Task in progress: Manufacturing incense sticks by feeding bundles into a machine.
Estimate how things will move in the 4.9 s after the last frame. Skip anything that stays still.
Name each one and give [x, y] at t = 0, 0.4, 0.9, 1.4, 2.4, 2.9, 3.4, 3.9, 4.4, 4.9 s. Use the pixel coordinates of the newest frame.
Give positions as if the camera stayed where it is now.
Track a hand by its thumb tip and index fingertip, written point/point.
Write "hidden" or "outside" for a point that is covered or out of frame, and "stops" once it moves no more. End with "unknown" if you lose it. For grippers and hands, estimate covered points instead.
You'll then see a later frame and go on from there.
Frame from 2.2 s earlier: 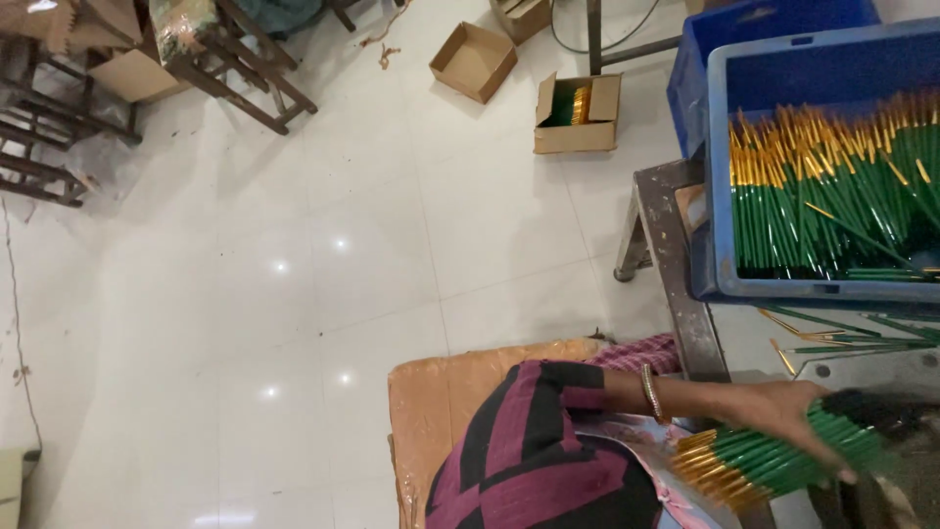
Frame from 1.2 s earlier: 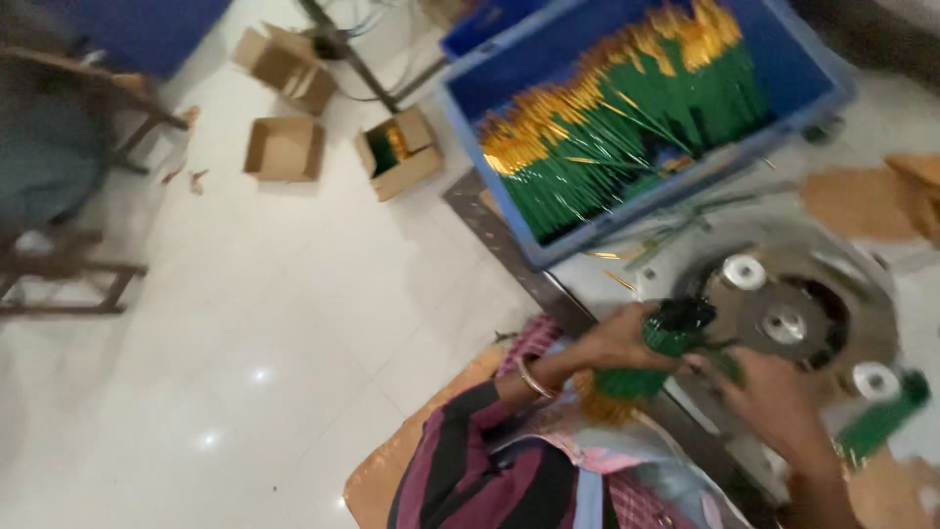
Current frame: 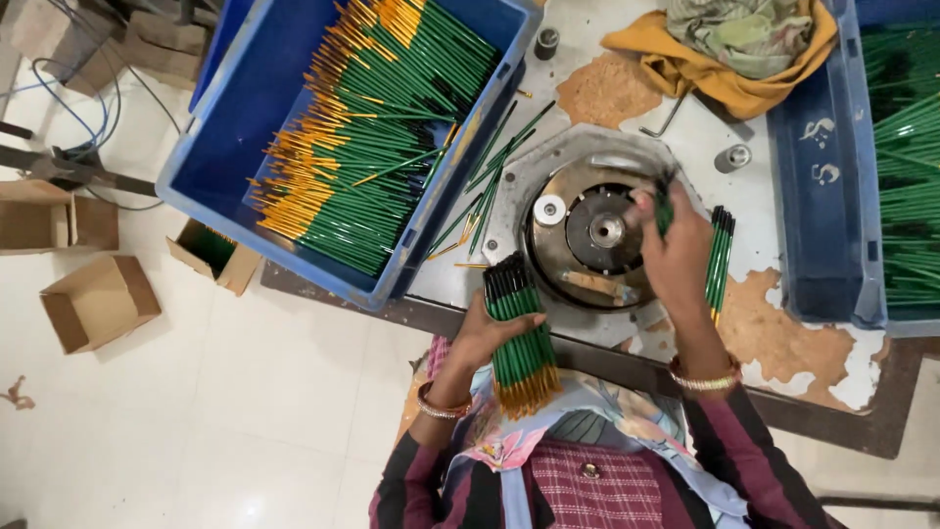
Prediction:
large bundle of green sticks with gold tips: [519, 336] [508, 320] [506, 339] [511, 322] [519, 325] [499, 333] stops
small bunch of green sticks with gold tips: [664, 213] [705, 242] [626, 226] [590, 284] [571, 303] [608, 219] [567, 280] [605, 227] [607, 233] [626, 232]
left hand: [537, 324]/[521, 299] [527, 308]/[519, 291] [517, 310]/[509, 295] [541, 315]/[536, 278] [545, 316]/[536, 286] [500, 297]/[498, 287] [535, 313]/[520, 288] [504, 287]/[505, 285] [509, 298]/[504, 292] [517, 312]/[513, 297]
right hand: [633, 220]/[633, 220] [648, 253]/[642, 229] [617, 243]/[629, 241] [571, 285]/[578, 282] [561, 283]/[567, 268] [613, 239]/[619, 219] [564, 281]/[574, 259] [609, 239]/[615, 211] [615, 243]/[619, 214] [614, 249]/[618, 227]

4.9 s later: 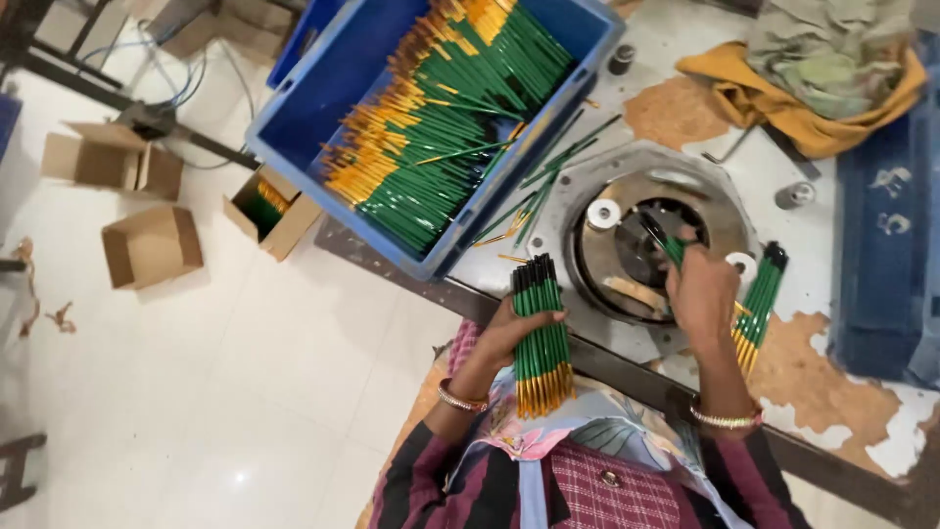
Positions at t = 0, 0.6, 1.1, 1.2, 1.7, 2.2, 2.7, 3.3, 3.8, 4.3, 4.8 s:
large bundle of green sticks with gold tips: [540, 335] [540, 323] [537, 348] [540, 345] [552, 353] [540, 353] [540, 355] [537, 352] [544, 359] [536, 331] [538, 345]
small bunch of green sticks with gold tips: [677, 253] [766, 266] [673, 267] [674, 263] [637, 310] [671, 270] [684, 300] [672, 265] [681, 267] [759, 298] [665, 256]
left hand: [557, 317]/[554, 303] [566, 312]/[557, 294] [551, 317]/[549, 306] [554, 323]/[550, 308] [580, 341]/[562, 307] [559, 328]/[549, 305] [564, 333]/[550, 307] [547, 312]/[542, 300] [568, 342]/[559, 319] [563, 318]/[550, 303] [550, 323]/[551, 310]
right hand: [662, 268]/[669, 247] [699, 268]/[710, 278] [672, 271]/[685, 244] [667, 275]/[678, 258] [617, 285]/[629, 274] [677, 271]/[684, 253] [659, 282]/[667, 262] [672, 276]/[684, 251] [669, 266]/[686, 247] [675, 294]/[678, 284] [661, 276]/[671, 257]

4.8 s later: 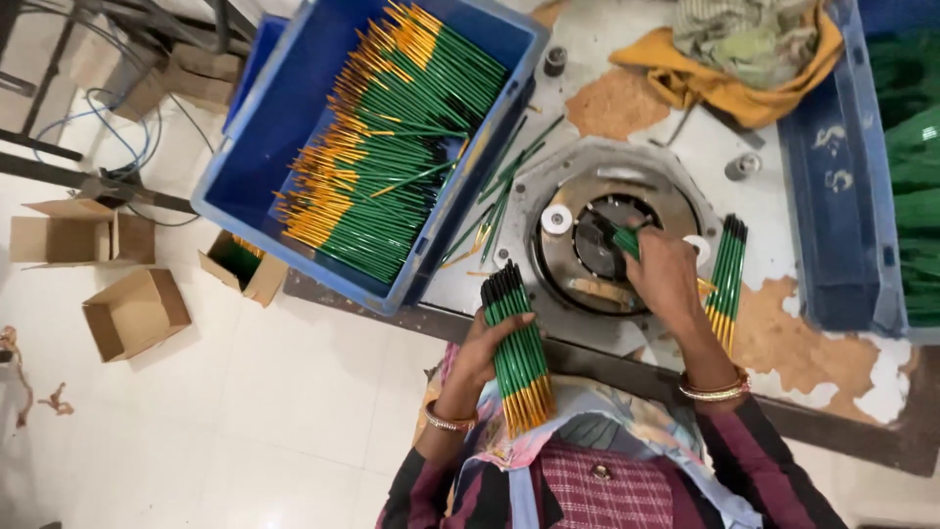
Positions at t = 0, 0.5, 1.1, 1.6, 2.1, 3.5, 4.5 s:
large bundle of green sticks with gold tips: [517, 348] [524, 339] [517, 354] [529, 350] [538, 359] [506, 336] [526, 360]
small bunch of green sticks with gold tips: [629, 242] [575, 319] [628, 255] [654, 224] [593, 333] [718, 264] [664, 296]
left hand: [525, 325]/[526, 312] [556, 340]/[547, 305] [525, 323]/[518, 308] [553, 341]/[548, 323] [571, 360]/[572, 319] [526, 322]/[525, 315] [545, 337]/[538, 316]
right hand: [627, 263]/[634, 243] [564, 313]/[582, 294] [629, 258]/[635, 230] [620, 246]/[634, 227] [574, 340]/[581, 311] [654, 269]/[654, 267] [623, 275]/[633, 279]

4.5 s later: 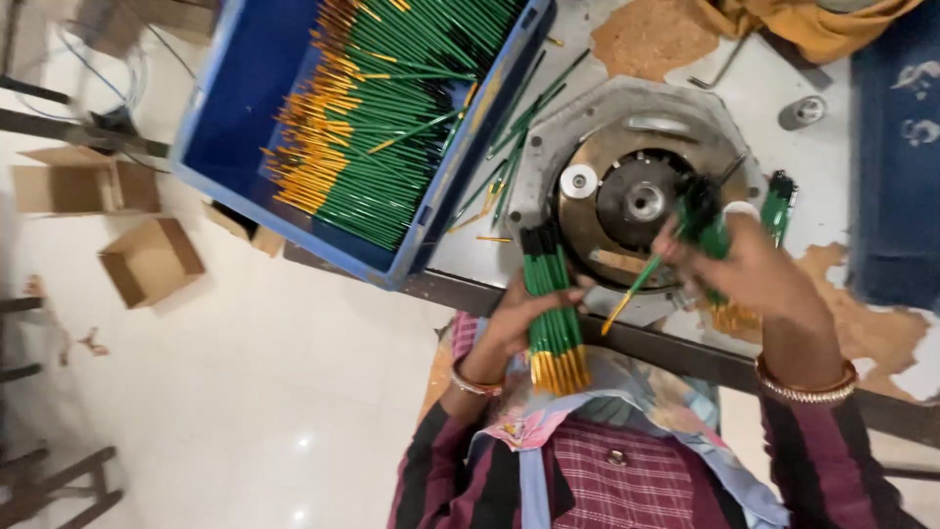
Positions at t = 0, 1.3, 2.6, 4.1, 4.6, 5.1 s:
large bundle of green sticks with gold tips: [551, 309] [531, 283] [542, 297] [539, 283] stops
small bunch of green sticks with gold tips: [714, 240] outside hidden hidden hidden hidden
small bunch of green sticks with gold tips: hidden hidden [676, 190] [680, 168] [645, 240] [692, 175]
left hand: [572, 284]/[564, 261] [538, 247]/[535, 243] [547, 273]/[542, 261] [552, 259]/[547, 247] [575, 296]/[577, 272] [555, 275]/[548, 258]
right hand: [666, 216]/[678, 220] outside [694, 189]/[689, 187] [670, 167]/[682, 168] [634, 213]/[635, 208] [712, 184]/[717, 187]

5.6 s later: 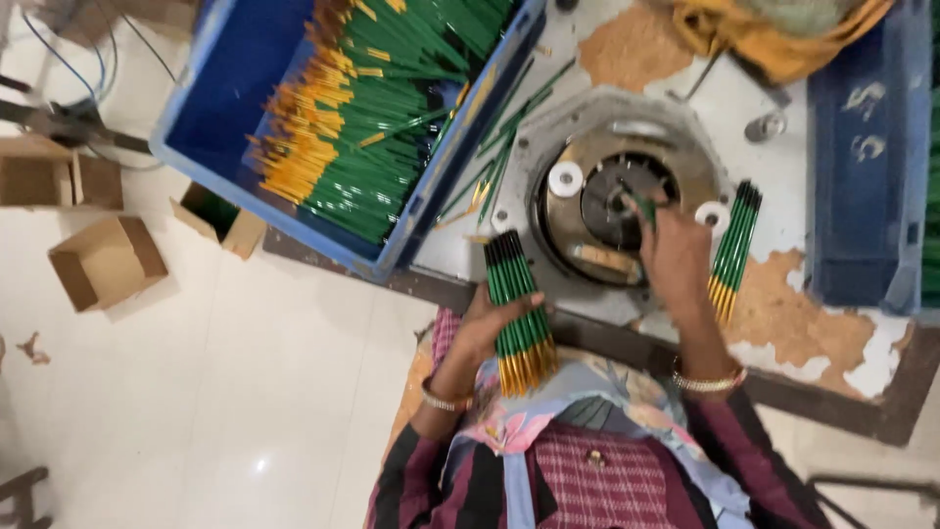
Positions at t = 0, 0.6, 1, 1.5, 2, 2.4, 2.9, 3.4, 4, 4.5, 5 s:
large bundle of green sticks with gold tips: [519, 313] [517, 296] [512, 302] [518, 307] [502, 294] [513, 297] [515, 287] [517, 307] [518, 297] [515, 301] [510, 304]
small bunch of green sticks with gold tips: [646, 210] [708, 255] [647, 199] [661, 161] [651, 186] [631, 184] [598, 243] [641, 198] [632, 202] [626, 189] [619, 195]
left hand: [538, 297]/[531, 279] [552, 303]/[547, 289] [527, 283]/[520, 270] [544, 296]/[538, 264] [528, 265]/[517, 253] [524, 279]/[521, 267] [545, 294]/[544, 264] [533, 282]/[526, 262] [544, 295]/[540, 265] [529, 285]/[526, 271] [525, 280]/[524, 265]
right hand: [639, 217]/[648, 216] [650, 277]/[645, 268] [643, 216]/[654, 200] [647, 171]/[648, 163] [653, 199]/[656, 186] [628, 203]/[635, 190] [590, 232]/[589, 210] [643, 209]/[652, 180] [610, 204]/[613, 190] [641, 209]/[649, 181] [617, 217]/[622, 203]

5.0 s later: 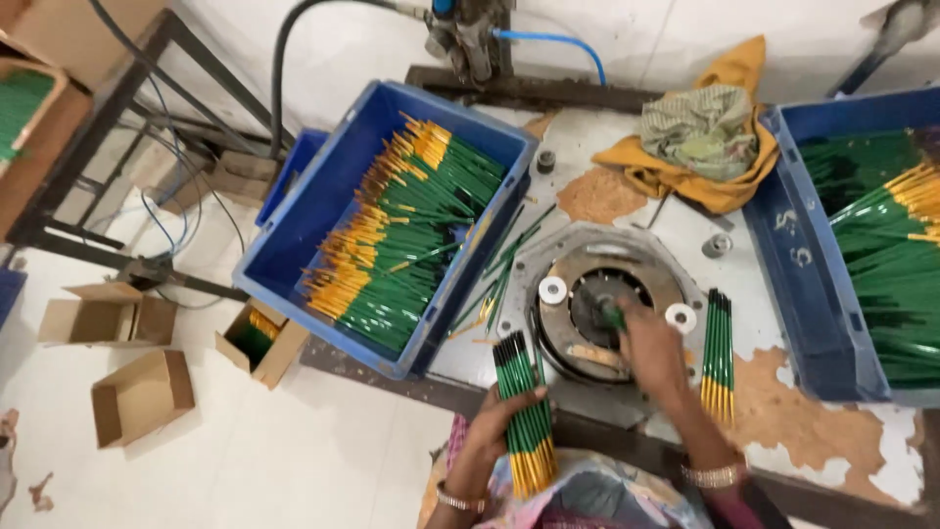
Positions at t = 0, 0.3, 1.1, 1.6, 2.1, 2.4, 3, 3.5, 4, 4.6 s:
small bunch of green sticks with gold tips: [614, 317] [582, 372] [617, 314] [586, 369] [619, 320] [619, 318] [691, 336] [620, 322] [581, 388] [619, 319]
left hand: [538, 390]/[536, 378] [555, 401]/[548, 382] [531, 390]/[529, 384] [556, 407]/[552, 379] [531, 391]/[527, 380] [533, 390]/[530, 383] [544, 392]/[533, 376] [535, 389]/[531, 381] [557, 402]/[552, 382] [536, 393]/[524, 383]
right hand: [614, 336]/[617, 324] [579, 353]/[584, 336] [620, 326]/[623, 308] [569, 376]/[579, 359] [624, 331]/[628, 306] [619, 333]/[623, 319] [634, 339]/[636, 329] [620, 325]/[631, 320] [571, 371]/[574, 368] [621, 336]/[626, 309]

